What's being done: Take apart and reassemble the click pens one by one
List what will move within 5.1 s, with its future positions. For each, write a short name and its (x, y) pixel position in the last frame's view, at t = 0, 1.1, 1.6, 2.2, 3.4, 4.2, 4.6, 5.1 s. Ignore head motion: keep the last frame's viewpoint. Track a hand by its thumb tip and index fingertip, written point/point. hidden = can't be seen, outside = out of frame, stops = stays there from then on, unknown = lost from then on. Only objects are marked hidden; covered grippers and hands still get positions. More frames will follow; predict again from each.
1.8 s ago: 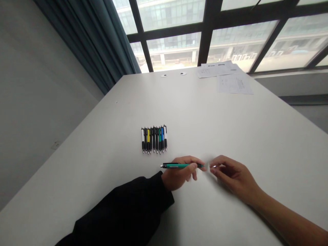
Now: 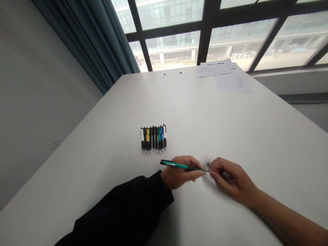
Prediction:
green click pen barrel: (179, 165) (172, 159) (171, 159) (186, 172) (202, 176) (205, 172) (204, 173) (191, 153)
thin ink refill: (206, 171) (205, 163) (211, 164) (208, 168) (209, 168) (210, 168) (208, 169) (218, 154)
left hand: (207, 175)/(202, 171) (198, 164)/(194, 164) (197, 163)/(193, 163) (213, 190)/(209, 176) (188, 176)/(189, 173) (193, 177)/(192, 170) (191, 168)/(192, 168) (187, 164)/(189, 162)
right hand: (212, 173)/(214, 178) (215, 171)/(217, 173) (224, 167)/(223, 170) (217, 179)/(218, 178) (221, 181)/(227, 182) (223, 174)/(222, 173) (222, 174)/(223, 177) (225, 163)/(226, 164)

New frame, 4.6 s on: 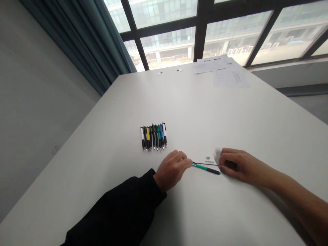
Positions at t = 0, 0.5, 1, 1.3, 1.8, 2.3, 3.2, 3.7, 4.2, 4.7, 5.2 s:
green click pen barrel: (204, 168) (190, 149) (201, 158) (203, 160) (203, 159) (204, 160) (206, 162) (206, 165) (206, 165) (205, 173) (199, 162)
thin ink refill: (208, 164) (217, 149) (227, 145) (231, 146) (230, 146) (230, 146) (226, 154) hidden hidden hidden hidden
left hand: (191, 164)/(192, 164) (186, 159)/(188, 157) (193, 162)/(195, 168) (194, 163)/(196, 170) (193, 163)/(197, 169) (195, 163)/(197, 171) (197, 170)/(197, 165) (198, 173)/(196, 166) (198, 174)/(197, 167) (201, 185)/(203, 177) (199, 176)/(199, 171)
right hand: (221, 168)/(222, 171) (224, 156)/(225, 157) (240, 141)/(238, 141) (239, 136)/(239, 140) (236, 136)/(236, 141) (235, 136)/(235, 140) (224, 155)/(224, 153) (225, 164)/(228, 164) (224, 163)/(223, 163) (221, 172)/(225, 168) (215, 165)/(213, 165)

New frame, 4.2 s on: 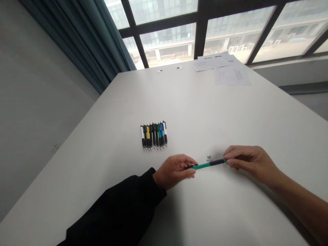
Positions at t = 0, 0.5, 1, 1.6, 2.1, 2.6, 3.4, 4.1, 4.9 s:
green click pen barrel: (207, 165) (206, 173) (200, 161) (204, 164) stops
silver pen tip cone: (209, 157) (209, 157) (209, 157) (209, 157) (209, 157) (209, 157) (209, 157) (223, 149) (223, 156)
small metal spring: (210, 161) (210, 161) (211, 161) (222, 151) (222, 153) (221, 155) hidden hidden hidden
left hand: (199, 173)/(198, 166) (202, 184)/(204, 176) (200, 176)/(200, 171) (198, 175)/(199, 173) (198, 175)/(200, 174) (198, 174)/(200, 173) (198, 175)/(200, 173) (198, 173)/(199, 170) (198, 175)/(199, 173)
right hand: (225, 162)/(225, 162) (223, 171)/(226, 168) (216, 164)/(214, 164) (231, 152)/(226, 152) (231, 153)/(226, 153) (232, 156)/(222, 155) (224, 158)/(219, 156) (222, 150)/(218, 149) (222, 159)/(218, 157)

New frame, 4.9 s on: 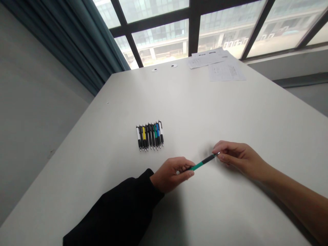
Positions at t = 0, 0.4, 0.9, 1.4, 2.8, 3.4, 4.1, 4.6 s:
green click pen barrel: (200, 163) (201, 164) (199, 162) (197, 164) (200, 166) (193, 164) (198, 169) (197, 169)
left hand: (194, 173)/(196, 172) (194, 172)/(196, 172) (190, 164)/(194, 173) (189, 160)/(196, 163) (193, 166)/(195, 168) (187, 148)/(189, 144) (201, 165)/(197, 143) (200, 164)/(195, 144)
right hand: (218, 156)/(214, 155) (218, 157)/(214, 157) (216, 158)/(213, 158) (217, 159)/(213, 159) (212, 161)/(226, 174) (201, 179)/(200, 190) (200, 186)/(198, 190) (199, 186)/(197, 190)

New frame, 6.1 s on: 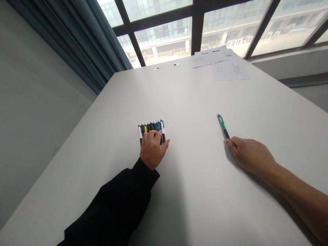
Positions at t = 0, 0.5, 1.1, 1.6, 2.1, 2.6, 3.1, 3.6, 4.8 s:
green click pen barrel: (223, 127) (229, 124) stops
white click pen with black grip: (163, 132) (163, 132) (164, 132) (165, 132) (180, 139) (197, 151) (198, 147) stops
left hand: (167, 139)/(161, 131) (168, 139)/(161, 132) (168, 139)/(162, 133) (167, 139)/(164, 135) (172, 142)/(174, 141) (185, 154)/(184, 150) (184, 148)/(181, 147) (185, 149)/(182, 147) (183, 147)/(182, 151)
right hand: (227, 141)/(232, 149) (234, 138)/(239, 143) (229, 136)/(239, 148) (228, 136)/(237, 147) (220, 144)/(233, 152) (217, 152)/(215, 153) (218, 146)/(218, 153) (218, 146)/(222, 156) (219, 145)/(227, 157)

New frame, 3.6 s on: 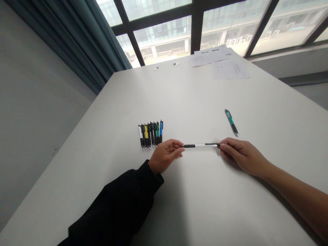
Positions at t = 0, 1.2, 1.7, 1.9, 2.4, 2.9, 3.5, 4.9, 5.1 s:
left hand: (186, 149)/(183, 147) (185, 146)/(183, 151) (184, 146)/(182, 155) (183, 146)/(181, 156) (183, 146)/(178, 161) (184, 147)/(182, 157) (187, 151)/(183, 154) stops
right hand: (220, 145)/(224, 156) (220, 144)/(229, 157) (221, 144)/(229, 158) (221, 144)/(228, 158) (221, 146)/(227, 160) (222, 143)/(228, 157) (222, 143)/(225, 152) (221, 145)/(222, 147) (221, 145)/(222, 147)

